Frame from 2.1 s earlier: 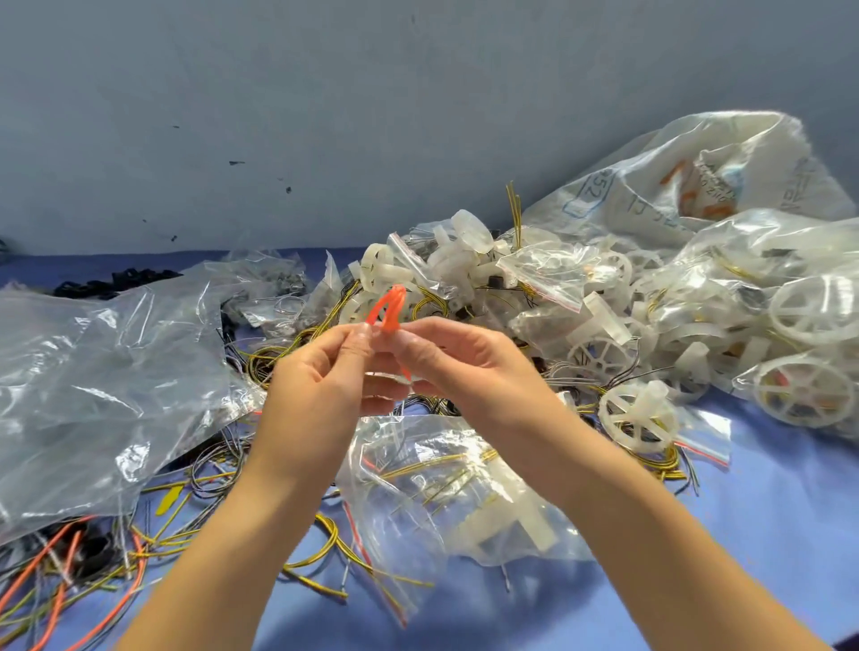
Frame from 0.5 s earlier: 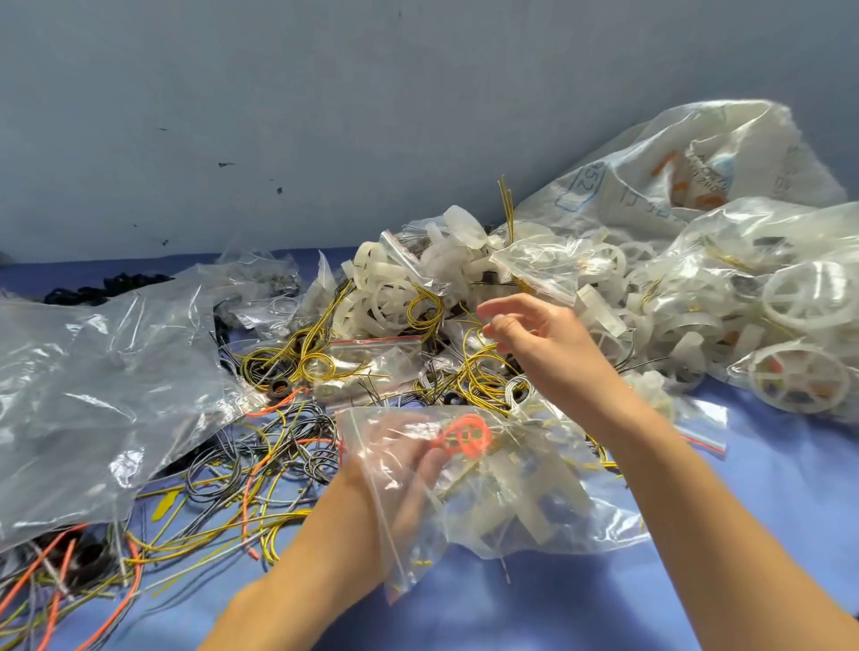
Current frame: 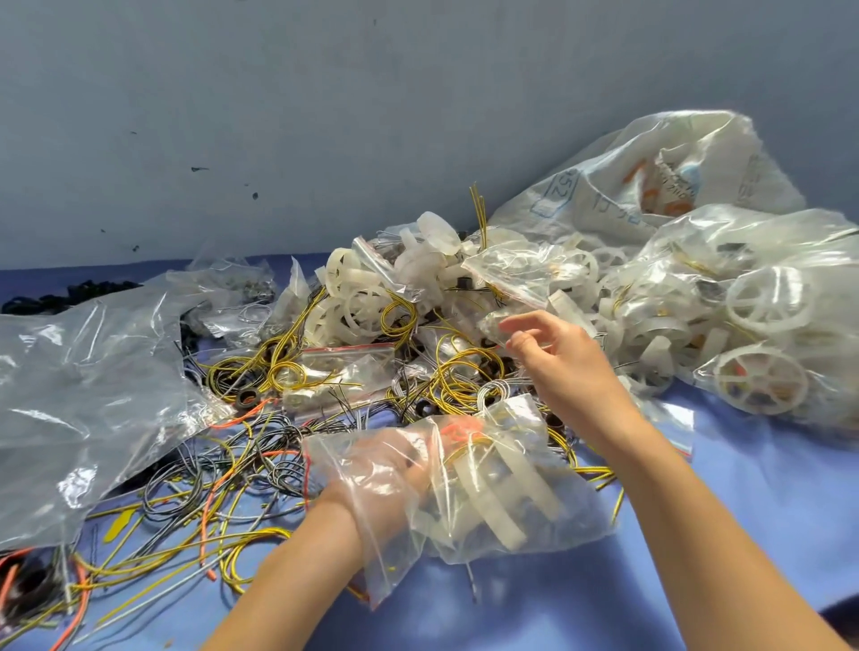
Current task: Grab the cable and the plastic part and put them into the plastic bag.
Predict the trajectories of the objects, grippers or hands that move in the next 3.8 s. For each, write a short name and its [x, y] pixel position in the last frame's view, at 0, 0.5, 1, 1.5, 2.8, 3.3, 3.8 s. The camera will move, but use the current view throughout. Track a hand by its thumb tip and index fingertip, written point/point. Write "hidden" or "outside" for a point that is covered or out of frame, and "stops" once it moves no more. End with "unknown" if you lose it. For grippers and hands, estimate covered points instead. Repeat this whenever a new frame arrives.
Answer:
large clear zip bag with white wheels: [450, 490] [442, 486] [421, 499] [421, 499] [421, 499] [450, 498] [452, 499]
right hand: [516, 332]/[496, 327] [604, 348]/[588, 334] [515, 355]/[492, 337] [371, 426]/[364, 429] [497, 324]/[474, 305] [465, 349]/[442, 336] [486, 349]/[464, 337]

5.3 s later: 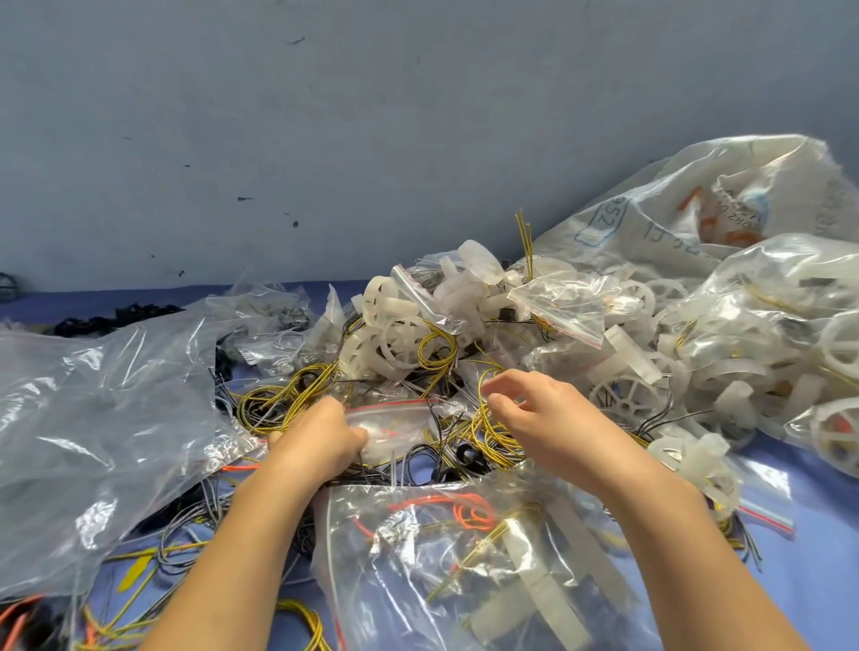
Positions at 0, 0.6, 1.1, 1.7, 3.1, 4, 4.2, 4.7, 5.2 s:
small zip bag of metal parts: [384, 430] [419, 318] [457, 346] [498, 284] [443, 395] [425, 408] [430, 403] [447, 414] [454, 410]
left hand: [359, 433]/[341, 421] [385, 266]/[381, 272] [453, 403]/[463, 410] [440, 307]/[461, 317] [414, 395]/[447, 401] [401, 409]/[430, 399] [434, 438]/[446, 402] [406, 399]/[432, 407] [423, 422]/[439, 407]
right hand: [492, 392]/[477, 390] [464, 356]/[491, 312] [496, 335]/[476, 354] [476, 406]/[459, 362] [462, 415]/[447, 385] [448, 438]/[436, 394] [459, 422]/[448, 389] [467, 432]/[443, 407] [455, 444]/[442, 403]

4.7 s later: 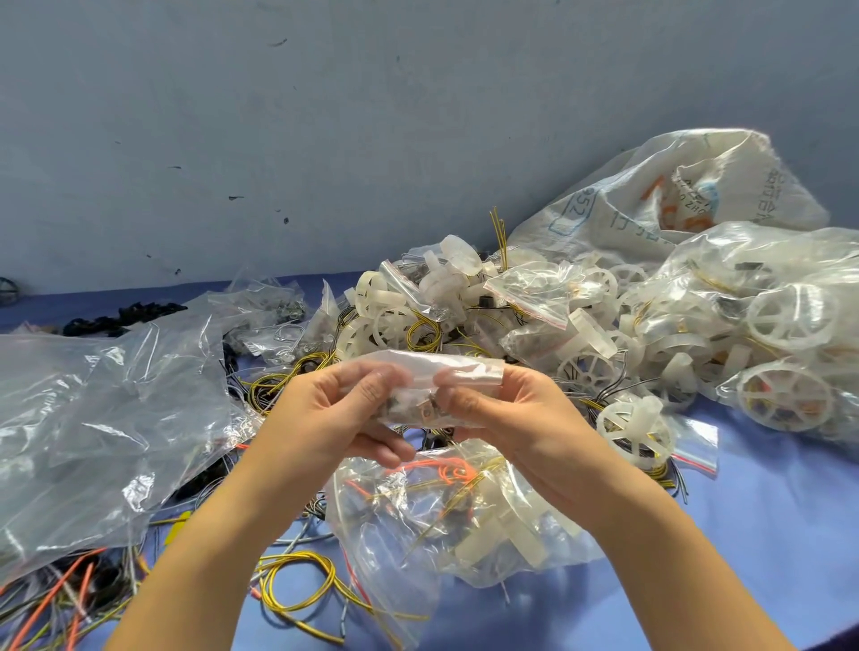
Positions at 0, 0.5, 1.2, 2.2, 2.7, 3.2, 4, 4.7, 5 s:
large clear zip bag with white wheels: [454, 523] [454, 523] [454, 523] [454, 523] [454, 523] [454, 523] [454, 523] [453, 513] [463, 500]
small zip bag of metal parts: [428, 385] [434, 382] [422, 386] [429, 386] [425, 388] [407, 417] [288, 561] [409, 474] [436, 466]
left hand: [395, 374]/[417, 381] [409, 391]/[421, 380] [410, 394]/[420, 383] [422, 406]/[417, 390] [409, 396]/[415, 389] [385, 423]/[393, 411] [276, 553]/[267, 564] [388, 524]/[415, 480] [427, 475]/[442, 462]
right hand: [443, 398]/[425, 380] [436, 408]/[425, 378] [439, 406]/[429, 379] [438, 404]/[421, 396] [438, 410]/[434, 387] [439, 383]/[430, 393] [523, 341]/[499, 353] [509, 335]/[490, 337] [516, 339]/[498, 342]

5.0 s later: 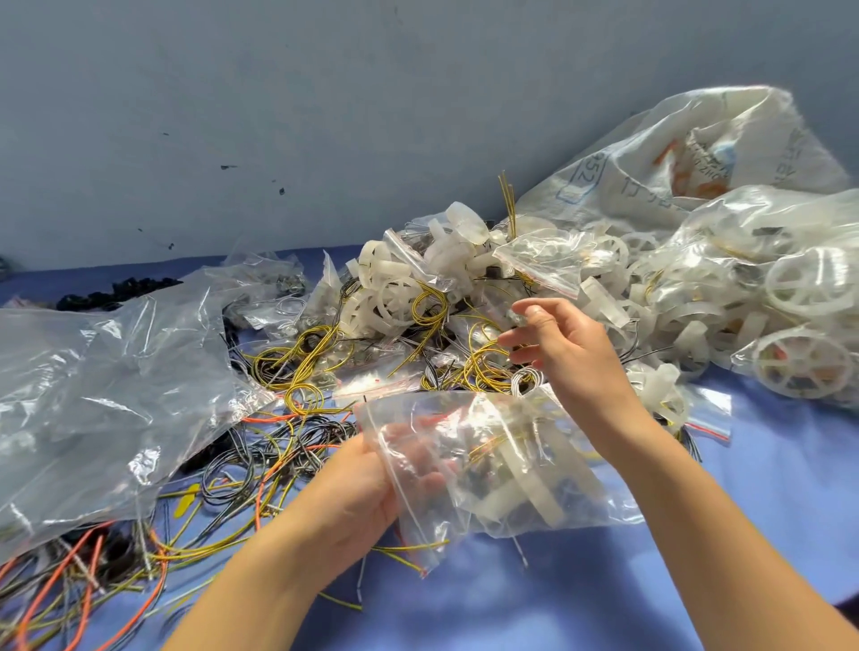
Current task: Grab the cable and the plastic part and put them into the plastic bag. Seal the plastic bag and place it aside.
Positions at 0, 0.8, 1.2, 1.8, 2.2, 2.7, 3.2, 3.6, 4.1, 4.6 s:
coiled orange cable: hidden hidden [470, 407] [520, 352] [473, 345] [499, 393] [487, 335] hidden hidden hidden
large clear zip bag with white wheels: [490, 467] [492, 464] [498, 445] [547, 377] [473, 319] [464, 315] [445, 257] [459, 413] [454, 398] [459, 394]
small black plastic ring: hidden [476, 468] [490, 462] [514, 408] [441, 367] [461, 389] [452, 349] hidden hidden hidden
small zip bag of metal parts: [450, 436] hidden hidden hidden [505, 377] [526, 398] [534, 350] [532, 414] [531, 470] [533, 469]
left hand: [441, 445]/[456, 432] [375, 426]/[382, 454] [426, 377]/[435, 377] [430, 395]/[415, 407] [392, 254]/[377, 258] [347, 219]/[340, 213] [281, 132]/[252, 94] [367, 300]/[352, 266] [345, 293]/[363, 305] [343, 286]/[352, 298]
right hand: [530, 306]/[512, 309] [385, 383]/[410, 415] [394, 350]/[383, 374] [500, 267]/[485, 253] [544, 214]/[538, 174] [535, 209]/[540, 152] [589, 140]/[582, 95] [518, 283]/[493, 284] [516, 271]/[494, 269] [522, 269]/[504, 275]

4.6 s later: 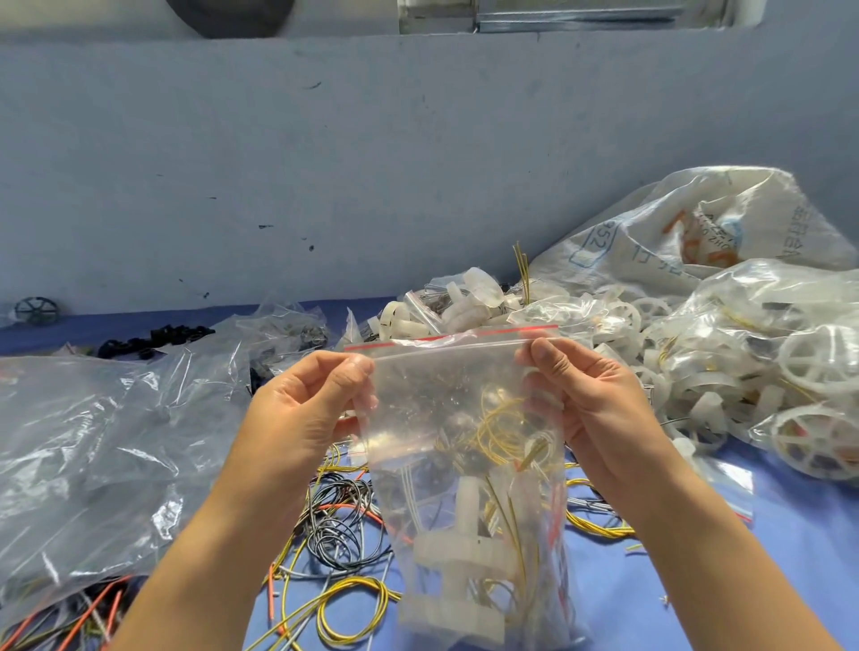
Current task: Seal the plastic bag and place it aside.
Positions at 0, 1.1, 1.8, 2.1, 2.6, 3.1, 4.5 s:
large clear zip bag with white wheels: [470, 490] [474, 495] [474, 513] [469, 510] [456, 510] [452, 498] [450, 501]
small zip bag of metal parts: [542, 550] [534, 539] [544, 547] [538, 544] [523, 544] [520, 536] [519, 538]
left hand: [368, 364]/[375, 372] [427, 378]/[429, 373] [444, 380]/[447, 379] [412, 379]/[408, 392] [424, 376]/[428, 376] [401, 372]/[405, 374] [413, 375]/[417, 375]
right hand: [532, 349]/[516, 352] [506, 319]/[509, 267] [446, 371]/[438, 370] [454, 372]/[443, 374] [457, 364]/[448, 365] [513, 355]/[507, 355] [482, 367]/[475, 364]

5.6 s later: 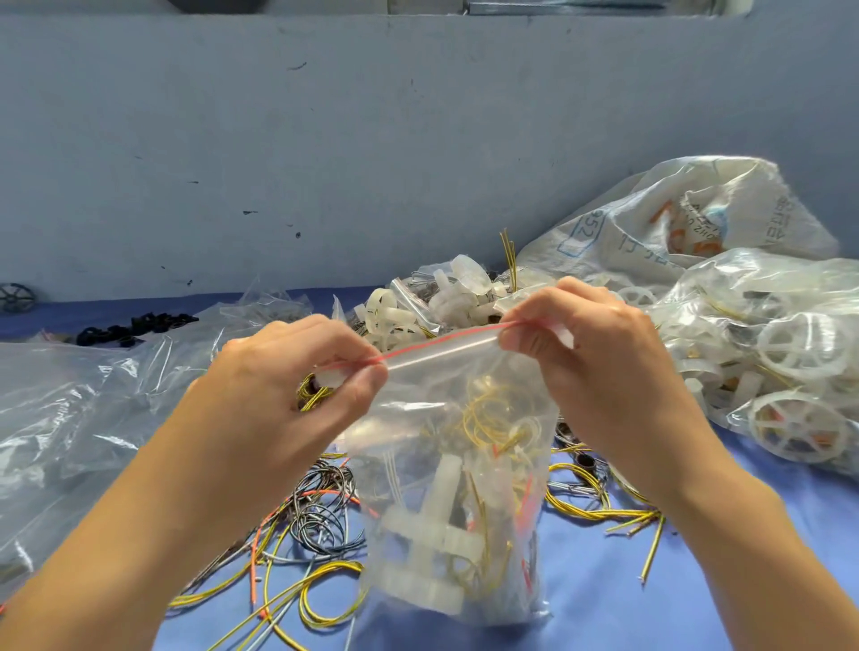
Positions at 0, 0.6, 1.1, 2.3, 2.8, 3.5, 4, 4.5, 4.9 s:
large clear zip bag with white wheels: [454, 477] [512, 442] [502, 448] [387, 450] [383, 449] [481, 417] [738, 195] [794, 218] [794, 218]
small black plastic ring: hidden hidden hidden [419, 495] [400, 505] hidden hidden hidden hidden
small zip bag of metal parts: [511, 517] [562, 492] [568, 490] [468, 529] [453, 546] hidden hidden hidden hidden
left hand: [400, 376]/[382, 386] [386, 348]/[376, 314] [404, 334]/[413, 343] [273, 298]/[280, 302] [289, 285]/[297, 301] [519, 486]/[541, 472] [828, 147]/[839, 197] [535, 346]/[547, 327] [214, 390]/[222, 370]
right hand: [505, 327]/[497, 329] [544, 318]/[542, 317] [532, 321]/[527, 310] [480, 360]/[493, 358] [396, 473]/[393, 442] [571, 354]/[557, 366] outside [646, 362]/[625, 357] [383, 431]/[372, 411]

